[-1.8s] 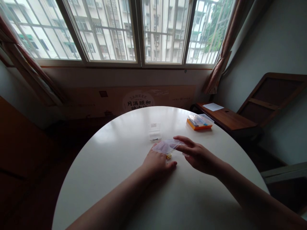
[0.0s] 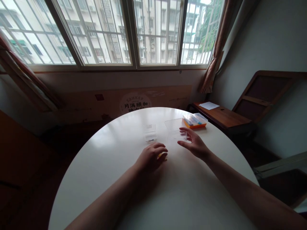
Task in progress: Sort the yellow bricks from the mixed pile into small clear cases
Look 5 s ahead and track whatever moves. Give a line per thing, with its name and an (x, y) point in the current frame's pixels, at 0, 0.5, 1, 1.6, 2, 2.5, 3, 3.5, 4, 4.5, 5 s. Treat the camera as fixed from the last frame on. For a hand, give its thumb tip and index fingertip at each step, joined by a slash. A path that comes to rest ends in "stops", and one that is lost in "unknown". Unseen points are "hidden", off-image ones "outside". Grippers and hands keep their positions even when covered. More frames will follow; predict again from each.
clear plastic hinged case: (177, 132) (172, 135) (172, 135) (164, 130) (145, 126) (101, 131) (102, 129) (102, 129) stops
left hand: (166, 154)/(169, 154) (150, 144)/(152, 137) (146, 143)/(146, 135) (166, 146)/(167, 144) (143, 140)/(145, 141) (97, 136)/(98, 137) (101, 137)/(102, 137) (102, 136)/(104, 132) (146, 140)/(149, 140) (146, 138)/(150, 136) (148, 139)/(152, 137)
right hand: (178, 142)/(179, 129) (176, 144)/(177, 140) (178, 144)/(176, 142) (173, 143)/(171, 142) (172, 147)/(168, 139) (179, 138)/(175, 133) (179, 138)/(174, 137) (193, 131)/(186, 127) (192, 125)/(194, 119) (187, 125)/(192, 120) (185, 124)/(189, 120)

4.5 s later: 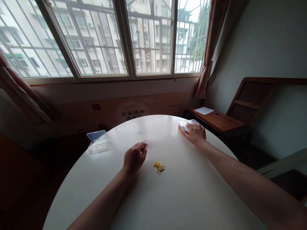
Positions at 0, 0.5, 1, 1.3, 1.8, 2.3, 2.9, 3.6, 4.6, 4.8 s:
clear plastic hinged case: (186, 125) (183, 127) (158, 146) (155, 148) (159, 159) (161, 153) (161, 156) (156, 157) (167, 152) (162, 157)
bunch of brown bricks: hidden hidden (159, 148) (152, 148) (158, 157) (159, 153) (162, 155) (157, 161) (170, 151) (169, 160)
left hand: (144, 148)/(147, 146) (145, 149)/(149, 147) (157, 149)/(152, 146) (153, 151)/(150, 143) (153, 153)/(159, 151) (160, 160)/(161, 148) (160, 162)/(161, 153) (143, 140)/(150, 149) (168, 176)/(160, 153) (168, 175)/(161, 154)
right hand: (184, 132)/(188, 127) (181, 131)/(185, 127) (161, 155)/(165, 148) (159, 165)/(157, 155) (167, 170)/(163, 146) (166, 162)/(165, 144) (164, 163)/(162, 145) (166, 173)/(166, 139) (175, 162)/(165, 143) (177, 166)/(159, 151)

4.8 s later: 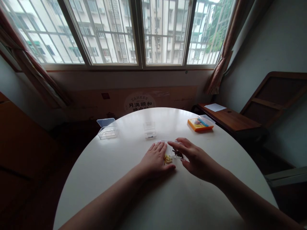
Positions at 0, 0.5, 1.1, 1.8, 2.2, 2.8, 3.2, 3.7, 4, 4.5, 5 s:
clear plastic hinged case: (172, 149) (164, 148) (165, 147) (175, 140) (184, 128) (183, 134) (178, 134) (163, 127) (125, 118) (128, 128) (125, 126)
bunch of brown bricks: (177, 153) (170, 159) stops
left hand: (175, 167)/(168, 145) (175, 166)/(170, 152) (175, 167)/(171, 148) (176, 169)/(171, 145) (162, 145)/(164, 140) (155, 144)/(153, 136) (159, 143)/(162, 136) (157, 139)/(160, 139) (125, 129)/(126, 128) (126, 134)/(128, 135) (139, 140)/(133, 132)
right hand: (186, 159)/(169, 142) (184, 158)/(163, 149) (188, 155)/(167, 148) (186, 151)/(177, 134) (185, 142)/(187, 126) (183, 141)/(185, 133) (180, 144)/(180, 135) (177, 150)/(177, 132) (179, 148)/(175, 135) (178, 150)/(172, 144) (180, 150)/(174, 149)

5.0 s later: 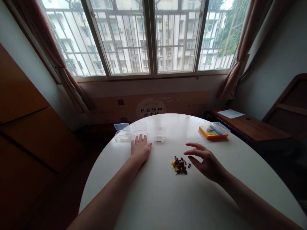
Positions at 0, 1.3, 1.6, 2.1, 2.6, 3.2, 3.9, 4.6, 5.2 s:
small clear plastic case: (160, 135) (153, 136) (142, 140) (151, 132) (156, 130) (114, 142) (116, 140) (115, 142) (115, 142)
clear plastic hinged case: (220, 128) (220, 128) (220, 128) (220, 128) (220, 128) (220, 128) (222, 127) (219, 126) (175, 145)
bunch of blue bricks: (216, 130) (216, 130) (216, 130) (216, 130) (216, 130) (216, 130) (216, 129) (216, 127) (173, 148)
left hand: (150, 144)/(145, 136) (152, 146)/(153, 144) (139, 146)/(141, 148) (150, 139)/(151, 140) (153, 135)/(153, 139) (110, 148)/(111, 150) (117, 143)/(116, 140) (172, 149)/(173, 147) (173, 145)/(166, 137)
right hand: (191, 157)/(185, 155) (191, 157)/(185, 156) (191, 157)/(185, 156) (191, 156)/(186, 155) (193, 153)/(187, 152) (195, 151)/(190, 150) (224, 134)/(230, 128) (217, 129)/(227, 123) (176, 156)/(186, 136)

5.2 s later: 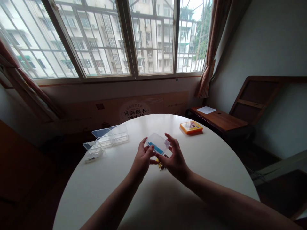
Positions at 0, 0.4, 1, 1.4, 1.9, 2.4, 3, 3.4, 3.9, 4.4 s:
clear plastic hinged case: (157, 144) (157, 152) (161, 153) (160, 155) (158, 155) (156, 156) (167, 146) (179, 139) (176, 145) (167, 153)
bunch of blue bricks: (156, 148) (153, 152) (160, 152) (159, 153) (158, 155) (155, 158) (167, 149) (181, 142) (177, 145) (171, 157)
left hand: (154, 145)/(148, 138) (153, 144)/(154, 143) (161, 158)/(163, 147) (160, 160)/(161, 150) (158, 155)/(160, 150) (145, 139)/(149, 148) (152, 146)/(153, 142) (169, 173)/(159, 151) (173, 168)/(161, 150) (173, 168)/(161, 151)
right hand: (158, 155)/(166, 135) (165, 153)/(166, 137) (165, 158)/(163, 141) (164, 160)/(162, 141) (163, 163)/(161, 141) (165, 171)/(163, 138) (177, 160)/(169, 135) (187, 152)/(180, 132) (182, 155)/(173, 135) (179, 159)/(162, 145)

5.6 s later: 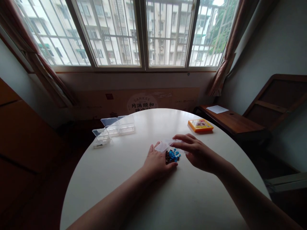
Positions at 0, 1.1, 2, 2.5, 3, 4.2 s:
clear plastic hinged case: (169, 146) (179, 135) (156, 138) (120, 134) (119, 133) (119, 135)
left hand: (177, 164)/(169, 146) (173, 156)/(167, 142) (156, 145)/(156, 148) (121, 140)/(124, 141) (128, 141)/(128, 137) (147, 144)/(142, 134)
right hand: (191, 150)/(170, 145) (187, 146)/(183, 128) (177, 149)/(176, 135) (181, 145)/(176, 139) (203, 129)/(201, 124) unknown

